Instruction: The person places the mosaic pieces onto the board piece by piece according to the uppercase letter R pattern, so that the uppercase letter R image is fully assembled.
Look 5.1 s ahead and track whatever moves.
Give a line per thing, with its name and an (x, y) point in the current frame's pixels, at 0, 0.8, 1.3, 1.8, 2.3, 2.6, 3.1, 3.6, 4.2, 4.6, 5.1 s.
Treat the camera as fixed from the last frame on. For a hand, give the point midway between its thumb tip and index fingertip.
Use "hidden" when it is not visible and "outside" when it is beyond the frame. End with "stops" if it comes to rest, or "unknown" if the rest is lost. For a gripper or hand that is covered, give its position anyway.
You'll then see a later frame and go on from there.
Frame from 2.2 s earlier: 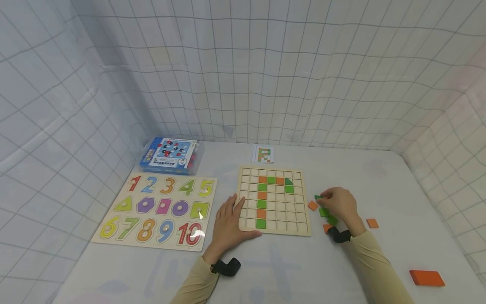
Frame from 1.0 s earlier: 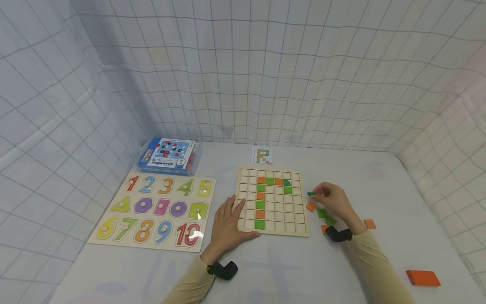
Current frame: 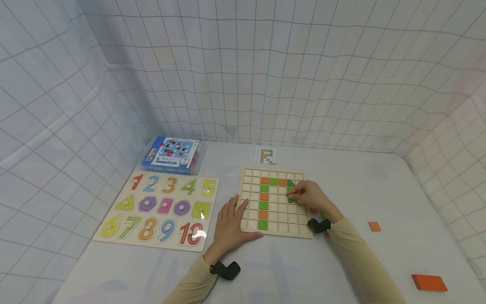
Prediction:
orange square tile: (314, 208) (314, 208) (314, 208) (314, 208) (314, 208) (315, 208) (315, 207) (317, 207) (319, 206) (305, 197) (285, 197)
right hand: (280, 197) (280, 198) (292, 192) (307, 197) (307, 204) (306, 206) (306, 208) (308, 209) (309, 207) (295, 198) (275, 197)

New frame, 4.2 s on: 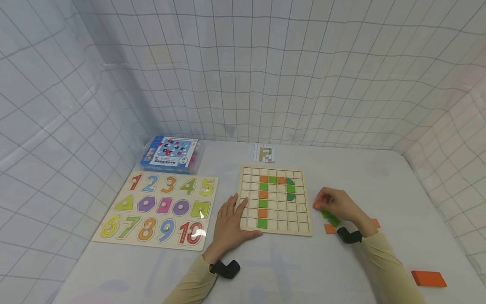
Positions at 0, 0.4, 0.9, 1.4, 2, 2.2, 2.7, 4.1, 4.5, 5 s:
orange square tile: (318, 204) (304, 195) (285, 195) stops
right hand: (308, 205) (294, 197) (275, 196) (273, 196) (273, 197) (274, 197) (305, 192) (317, 211) stops

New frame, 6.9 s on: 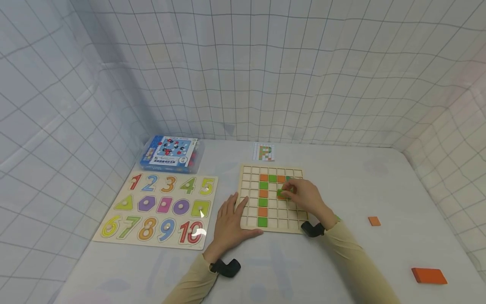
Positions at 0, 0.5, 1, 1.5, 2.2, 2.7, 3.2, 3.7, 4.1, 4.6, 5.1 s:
right hand: (275, 193) (266, 193) (266, 194) (267, 195) (278, 193) (325, 187) (364, 195) (367, 205) (366, 210) (365, 216) (365, 220)

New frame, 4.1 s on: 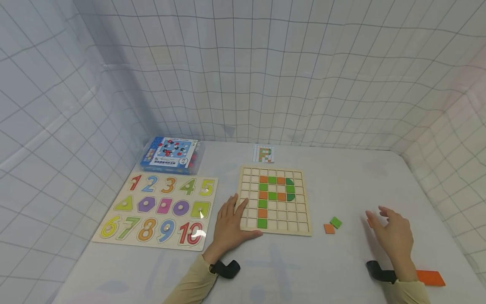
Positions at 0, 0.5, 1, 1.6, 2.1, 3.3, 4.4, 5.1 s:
orange square tile: (370, 223) (370, 223) (373, 222) (373, 222) (371, 219) (282, 201) (273, 205) (272, 205)
right hand: (365, 212) (364, 218) (364, 222) (365, 221) (361, 220) (273, 201) (265, 204) (265, 206)

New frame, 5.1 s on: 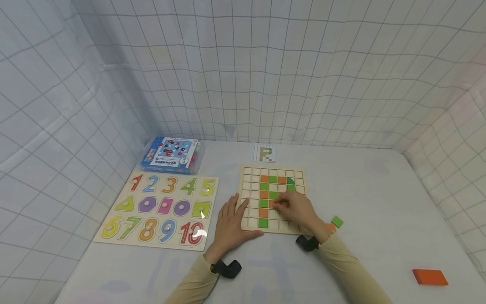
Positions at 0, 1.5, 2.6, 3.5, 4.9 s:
green square tile: (337, 221) (337, 221) (339, 220) (336, 211) (283, 212)
right hand: (266, 205) (328, 207) (329, 222) (327, 212) (275, 213)

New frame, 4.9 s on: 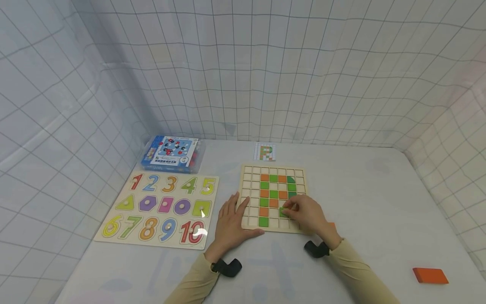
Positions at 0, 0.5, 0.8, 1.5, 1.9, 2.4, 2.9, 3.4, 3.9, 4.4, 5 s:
orange square tile: (333, 225) (333, 225) (333, 225) (333, 225) (333, 225) (333, 225) (333, 225) (331, 226) (331, 228) (327, 228) (301, 223)
right hand: (275, 212) (275, 214) (275, 213) (301, 206) (318, 211) (322, 217) (321, 221) (323, 225) (323, 230) (318, 229) (291, 224)

